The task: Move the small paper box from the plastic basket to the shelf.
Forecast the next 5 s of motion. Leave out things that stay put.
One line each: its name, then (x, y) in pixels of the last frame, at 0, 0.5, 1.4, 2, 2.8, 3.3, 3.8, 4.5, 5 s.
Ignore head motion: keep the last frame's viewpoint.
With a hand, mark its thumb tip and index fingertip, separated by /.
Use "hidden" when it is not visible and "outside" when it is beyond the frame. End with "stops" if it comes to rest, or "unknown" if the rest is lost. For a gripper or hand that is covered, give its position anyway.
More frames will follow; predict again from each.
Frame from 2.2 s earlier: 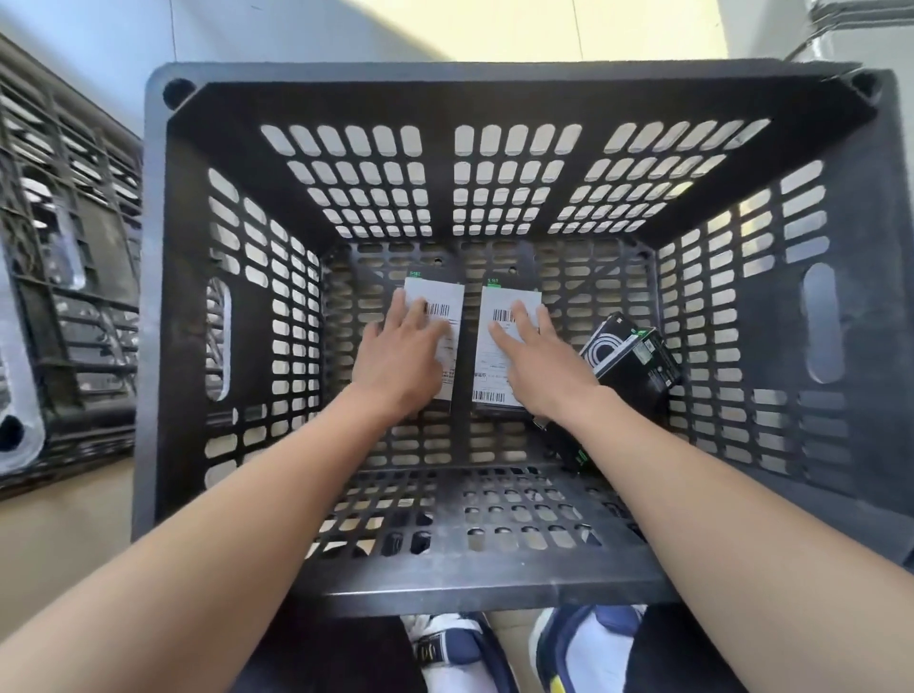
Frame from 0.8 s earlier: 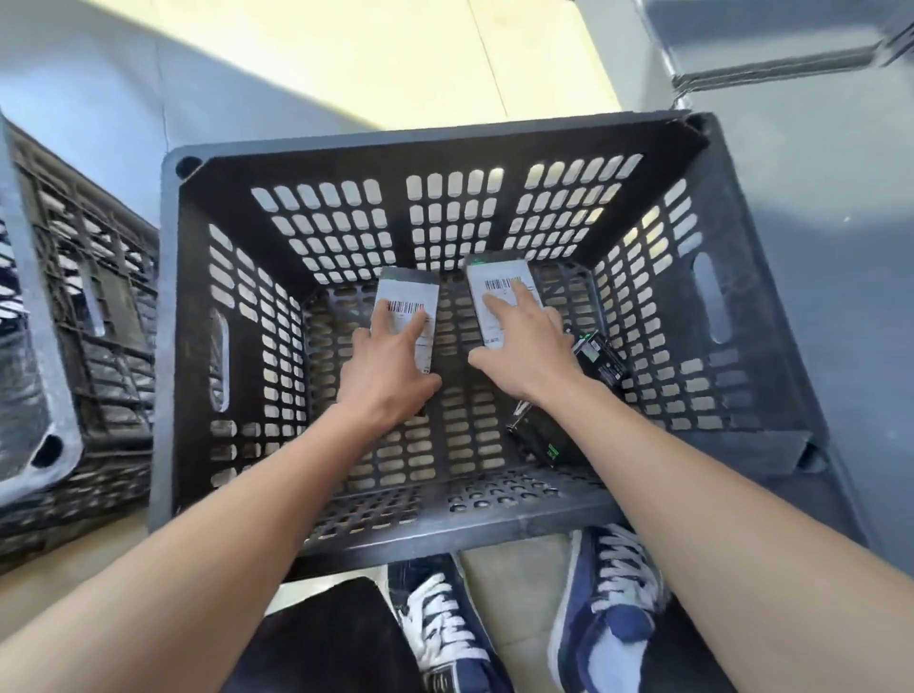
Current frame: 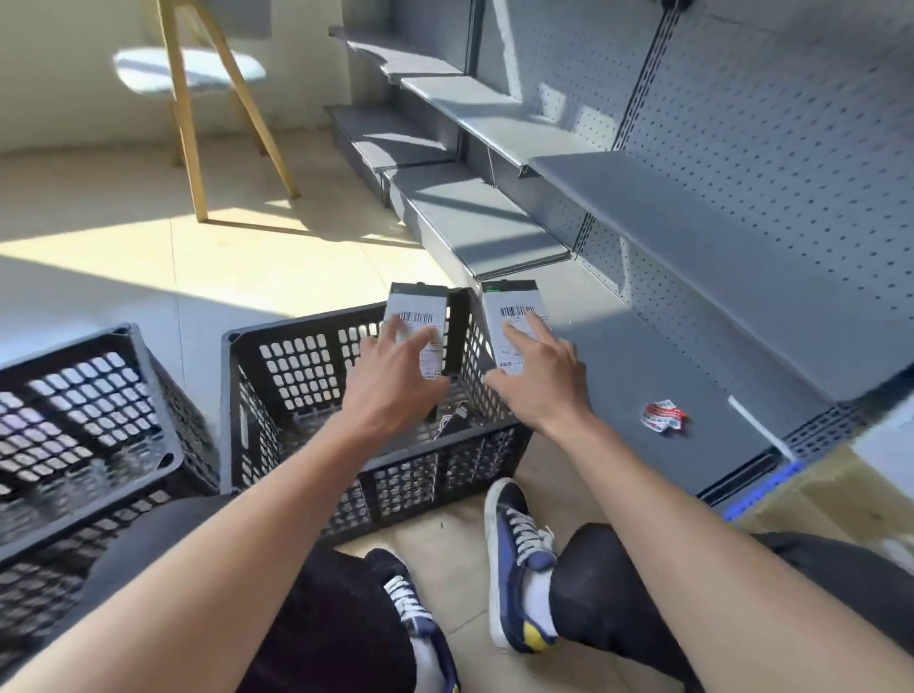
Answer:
small black box with white label: (414, 336) (533, 284) outside outside outside outside outside outside outside
small black box with white label: (517, 329) (667, 290) outside outside outside outside outside outside outside
left hand: (443, 382)/(441, 346) (565, 347)/(564, 281) outside outside outside outside outside outside outside
right hand: (487, 368)/(505, 320) (616, 339)/(647, 279) outside outside outside outside outside outside outside

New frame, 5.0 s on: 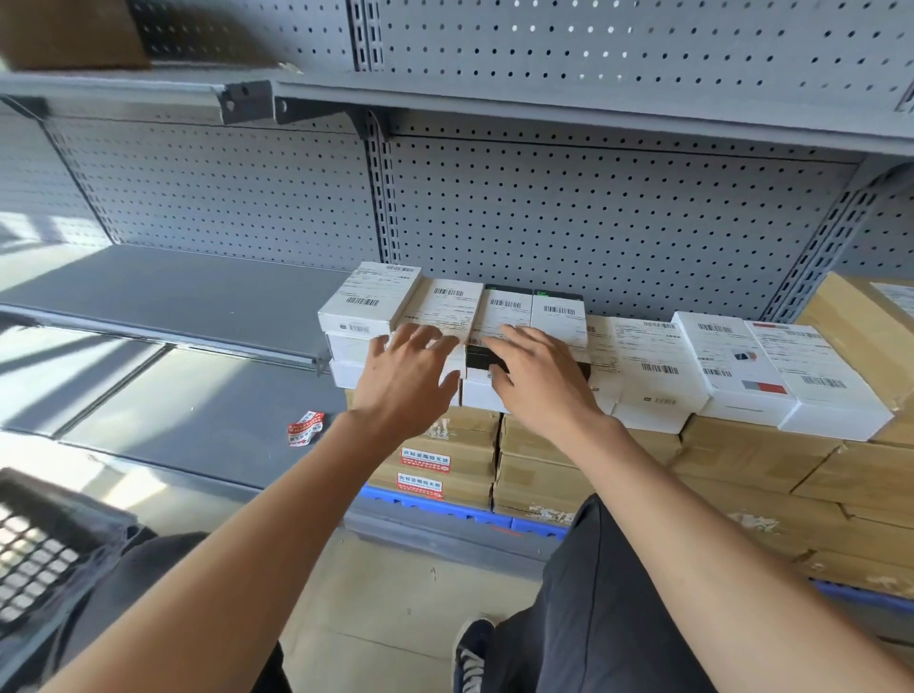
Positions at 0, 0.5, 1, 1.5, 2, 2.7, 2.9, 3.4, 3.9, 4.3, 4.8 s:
small black and green box with white label: hidden hidden hidden outside (74, 642) (122, 628) (109, 633) outside (11, 686) (24, 687) outside
small black and green box with cable picture and label: hidden hidden hidden hidden (99, 619) (99, 619) (99, 619) (105, 645) (120, 640) (126, 626) (55, 649)
left hand: (456, 367)/(453, 333) (261, 429)/(250, 399) outside outside (16, 646)/(26, 645) (94, 641)/(92, 639) (78, 645)/(77, 639) outside outside outside outside
right hand: (498, 366)/(489, 337) (310, 421)/(298, 390) outside outside (64, 610)/(66, 608) (101, 591)/(98, 587) (93, 590)/(91, 586) (77, 624)/(70, 617) (74, 665)/(78, 608) (94, 651)/(74, 605) (53, 641)/outside

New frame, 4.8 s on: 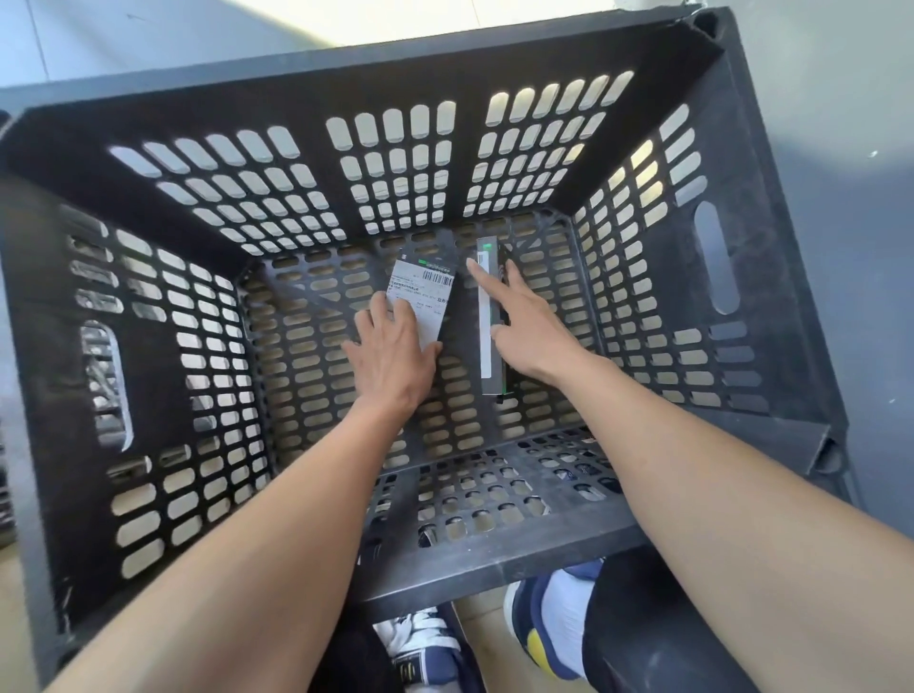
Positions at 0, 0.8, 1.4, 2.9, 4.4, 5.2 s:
small black and green box with white label: (417, 307) (420, 302) (435, 291) hidden hidden hidden
small black and green box with cable picture and label: (493, 317) (523, 317) (524, 312) hidden hidden hidden
left hand: (436, 342)/(403, 321) (448, 343)/(423, 285) (457, 336)/(445, 279) unknown
right hand: (511, 328)/(473, 257) (529, 328)/(530, 268) (495, 348)/(516, 271) unknown

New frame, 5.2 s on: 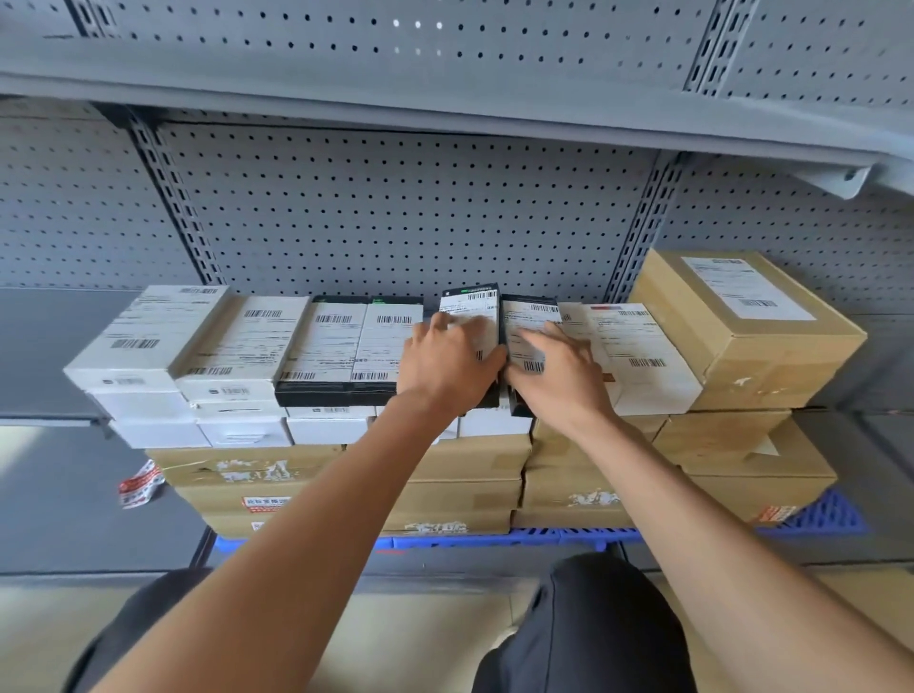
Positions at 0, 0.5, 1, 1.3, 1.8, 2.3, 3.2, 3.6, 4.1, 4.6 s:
small black and green box with white label: (468, 340) (466, 356) (454, 354) (452, 349) (450, 350) (446, 349) stops
small black and green box with cable picture and label: (534, 350) (528, 357) (513, 353) (511, 349) stops
left hand: (500, 346)/(486, 329) (481, 352)/(469, 343) (449, 355)/(435, 332) (450, 350)/(429, 336) (461, 369)/(435, 336) (456, 371)/(429, 337) (391, 350)/(384, 322) (285, 358)/(274, 325) (198, 374)/(176, 335) (211, 378)/(191, 338)
right hand: (506, 361)/(521, 322) (530, 367)/(519, 325) (508, 357)/(503, 328) (500, 349)/(499, 326) (497, 350)/(502, 334) (496, 351)/(498, 331) (438, 362)/(441, 348) (324, 371)/(332, 346) (255, 393)/(249, 356) (260, 398)/(259, 351)

